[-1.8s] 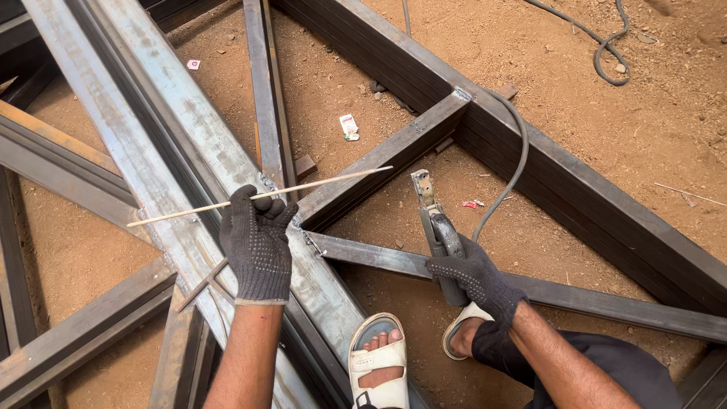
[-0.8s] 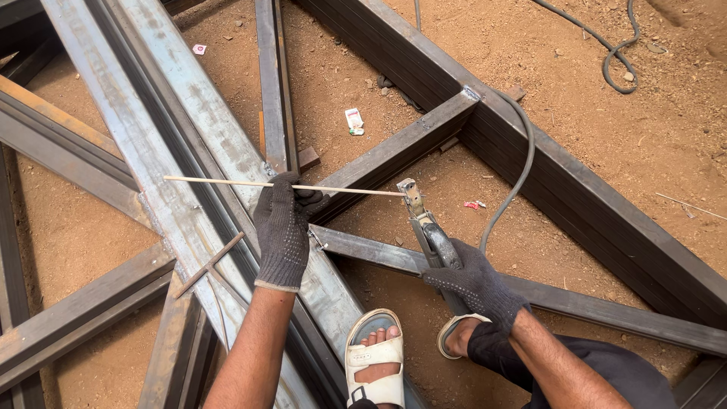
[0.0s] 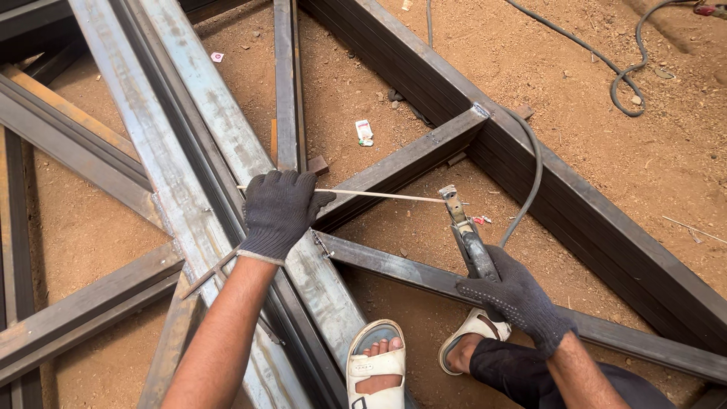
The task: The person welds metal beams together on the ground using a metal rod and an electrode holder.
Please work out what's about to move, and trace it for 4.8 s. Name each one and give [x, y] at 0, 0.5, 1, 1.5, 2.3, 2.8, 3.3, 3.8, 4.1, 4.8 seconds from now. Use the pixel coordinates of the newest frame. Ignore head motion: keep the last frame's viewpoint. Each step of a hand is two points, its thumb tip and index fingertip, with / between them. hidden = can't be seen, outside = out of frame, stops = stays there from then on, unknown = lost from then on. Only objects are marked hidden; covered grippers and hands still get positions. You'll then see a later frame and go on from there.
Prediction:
thin welding rod: [341, 192] [344, 188] [394, 221] [357, 248] [366, 234] [360, 250] [367, 231] [359, 242] stops
electrode holder with cable: [471, 248] [455, 267] [487, 287] [442, 305] [456, 293] [440, 301] [455, 293] [444, 294] [443, 293] [452, 300]
left hand: [334, 196]/[310, 179] [337, 191]/[310, 185] [273, 223]/[243, 210] [267, 268]/[226, 265] [261, 269]/[228, 264] [297, 256]/[274, 243] [447, 344]/[452, 320] [449, 330]/[450, 319] [445, 326]/[450, 316] [456, 340]/[448, 329]
right hand: [457, 283]/[473, 256] [440, 305]/[458, 279] [468, 335]/[508, 270] [427, 357]/[454, 278] [441, 341]/[470, 264] [430, 351]/[452, 273] [438, 345]/[472, 273] [434, 340]/[456, 263] [432, 339]/[452, 263] [436, 344]/[457, 269]

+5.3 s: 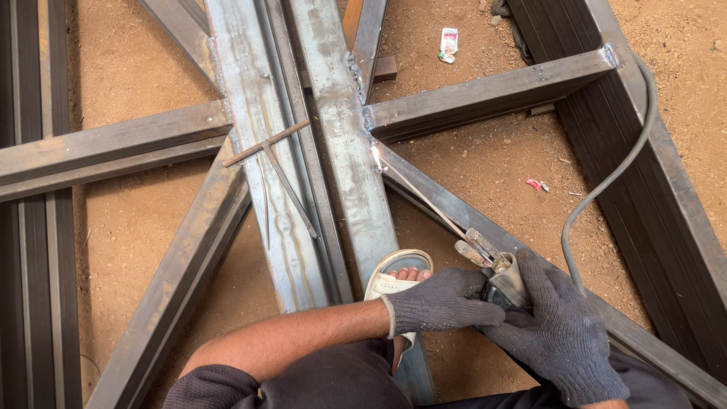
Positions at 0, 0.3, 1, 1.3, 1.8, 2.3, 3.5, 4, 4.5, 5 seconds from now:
electrode holder with cable: [503, 279] [512, 284] [509, 287] [515, 290] [511, 289] [510, 288] [507, 283] stops
left hand: [499, 317]/[486, 304] [505, 323]/[491, 309] [503, 322]/[487, 311] [509, 328]/[492, 314] [505, 326]/[491, 312] [503, 324]/[490, 311] [501, 321]/[488, 312] stops
right hand: [475, 320]/[519, 252] [486, 327]/[529, 264] [482, 329]/[527, 257] [488, 328]/[538, 262] [482, 333]/[530, 259] [484, 333]/[532, 263] [478, 324]/[527, 253] stops

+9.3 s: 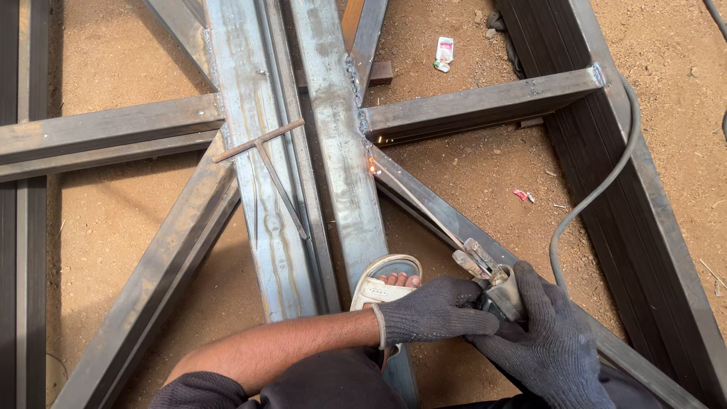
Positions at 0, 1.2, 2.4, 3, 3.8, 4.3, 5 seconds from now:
thin welding rod: [420, 204] [417, 208] [414, 194] [418, 189] [420, 186] [415, 185] [414, 185]
electrode holder with cable: [502, 291] [496, 292] [494, 279] [496, 272] [496, 270] [489, 264] [489, 265]
left hand: [489, 323]/[477, 315] [490, 325]/[481, 316] [487, 310]/[484, 302] [487, 304]/[481, 298] [475, 306]/[475, 292] [476, 301]/[477, 289] [478, 300]/[476, 287]
right hand: [466, 331]/[517, 263] [464, 334]/[518, 263] [462, 319]/[514, 254] [459, 313]/[516, 245] [459, 314]/[518, 240] [451, 310]/[511, 236] [450, 313]/[511, 235]

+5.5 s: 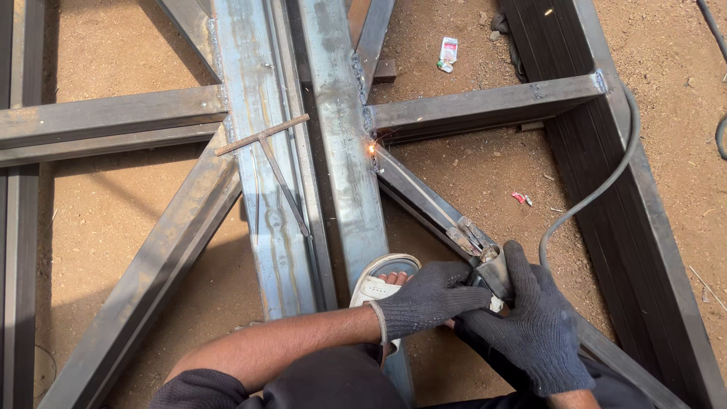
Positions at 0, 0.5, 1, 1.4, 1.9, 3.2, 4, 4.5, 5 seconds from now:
thin welding rod: [419, 189] [415, 197] [416, 195] [416, 198] [417, 198] [418, 176] [414, 173] [436, 157] [474, 141]
electrode holder with cable: [492, 269] [488, 277] [489, 276] [490, 279] [491, 279] [480, 251] [478, 249] [508, 252] [522, 248]
left hand: [465, 313]/[463, 292] [478, 304]/[478, 299] [482, 306]/[480, 299] [486, 309]/[479, 304] [483, 308]/[479, 303] [476, 272]/[469, 268] [472, 269]/[464, 263] [481, 275]/[478, 262] [482, 282]/[472, 266]
right hand: [452, 312]/[517, 242] [455, 319]/[509, 250] [456, 317]/[513, 250] [458, 320]/[512, 256] [452, 320]/[506, 251] [441, 296]/[488, 240] [447, 284]/[494, 227] [496, 242]/[504, 226] [537, 225]/[512, 233]

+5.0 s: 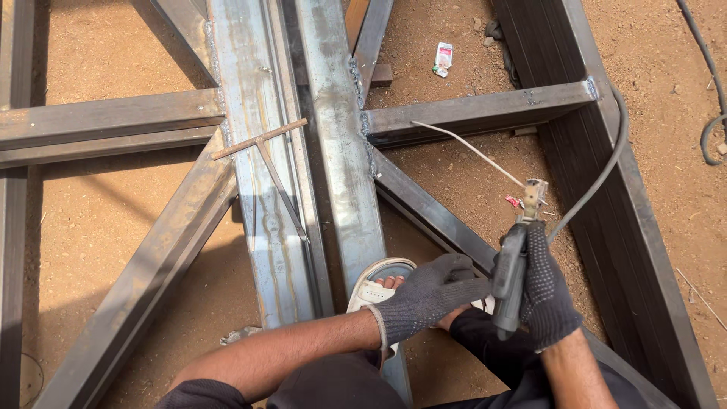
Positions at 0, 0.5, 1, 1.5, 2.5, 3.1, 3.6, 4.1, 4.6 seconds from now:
thin welding rod: [471, 147] [414, 177] [413, 178] [414, 178] [416, 173] [410, 159] [499, 124] [467, 135] [483, 132]
electrode holder with cable: [517, 252] [476, 262] [474, 262] [477, 262] [480, 263] [479, 259] [548, 240] [529, 248] [538, 250]
T-shaped chipping hammer: [266, 155] [266, 155] [266, 155] [266, 155] [266, 155] [266, 155] [270, 158] [269, 153] [355, 158]
left hand: [477, 286]/[467, 269] [474, 291]/[464, 278] [470, 293]/[466, 281] [471, 293]/[467, 284] [470, 291]/[467, 284] [466, 272]/[465, 274] [307, 174]/[279, 183] [281, 174]/[247, 146] [344, 180]/[347, 174]
right hand: [532, 230]/[507, 237] [466, 273]/[475, 263] [464, 275]/[476, 262] [465, 275]/[477, 265] [469, 271]/[482, 259] [468, 288]/[500, 249] [531, 275]/[553, 262] [514, 282]/[541, 260] [522, 284]/[550, 261]

